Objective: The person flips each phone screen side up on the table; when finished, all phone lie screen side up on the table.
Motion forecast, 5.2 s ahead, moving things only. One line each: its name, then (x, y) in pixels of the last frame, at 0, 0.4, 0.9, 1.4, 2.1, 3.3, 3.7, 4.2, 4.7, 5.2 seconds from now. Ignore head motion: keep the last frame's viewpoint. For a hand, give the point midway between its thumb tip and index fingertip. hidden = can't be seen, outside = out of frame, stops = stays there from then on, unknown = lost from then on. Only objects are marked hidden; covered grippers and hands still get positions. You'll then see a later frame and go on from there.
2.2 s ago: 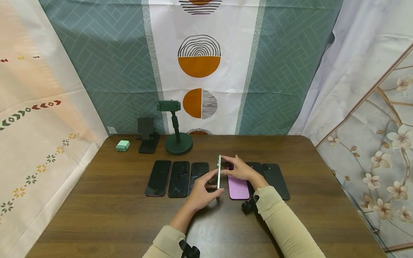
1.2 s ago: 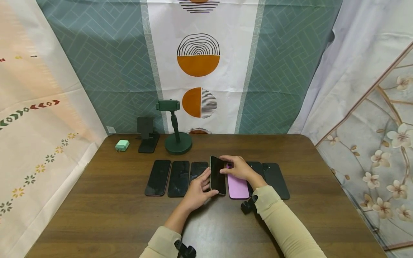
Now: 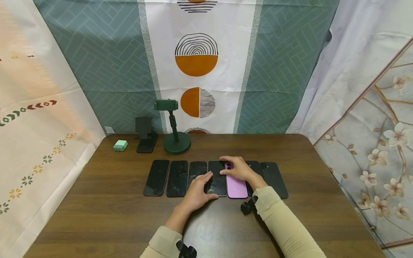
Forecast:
left hand: (214, 185) (216, 186) (223, 184) (229, 184) (238, 188) (243, 189) (243, 188) (245, 185) (245, 182) (243, 180)
right hand: (218, 166) (218, 166) (225, 162) (232, 162) (237, 166) (238, 167) (239, 165) stops

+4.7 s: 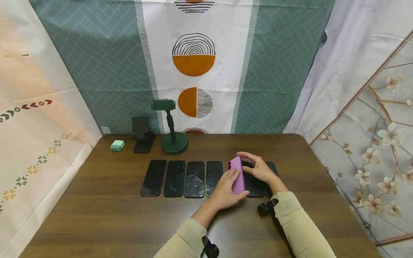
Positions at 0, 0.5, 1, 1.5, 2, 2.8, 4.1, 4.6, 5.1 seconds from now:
left hand: (242, 181) (241, 179) (238, 177) (235, 176) (233, 177) (227, 181) (229, 187) (240, 186) (251, 187)
right hand: (238, 161) (236, 163) (235, 164) (233, 165) (232, 166) (231, 165) (236, 165) (247, 161) (252, 164)

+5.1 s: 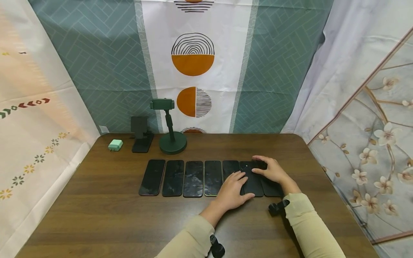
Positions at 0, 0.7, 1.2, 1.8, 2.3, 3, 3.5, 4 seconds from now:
left hand: (249, 187) (258, 188) (259, 188) (259, 184) (258, 182) (256, 180) (253, 179) (252, 180)

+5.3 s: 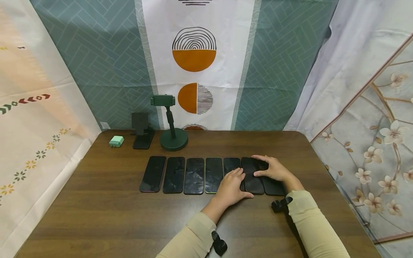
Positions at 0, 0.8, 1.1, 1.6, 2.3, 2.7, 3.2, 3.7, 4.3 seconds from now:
left hand: (248, 186) (261, 184) (266, 186) (269, 188) (270, 187) (271, 187) (272, 184) stops
right hand: (251, 165) (269, 162) (270, 165) (273, 163) (276, 163) (276, 162) (274, 162) (270, 162) (271, 164)

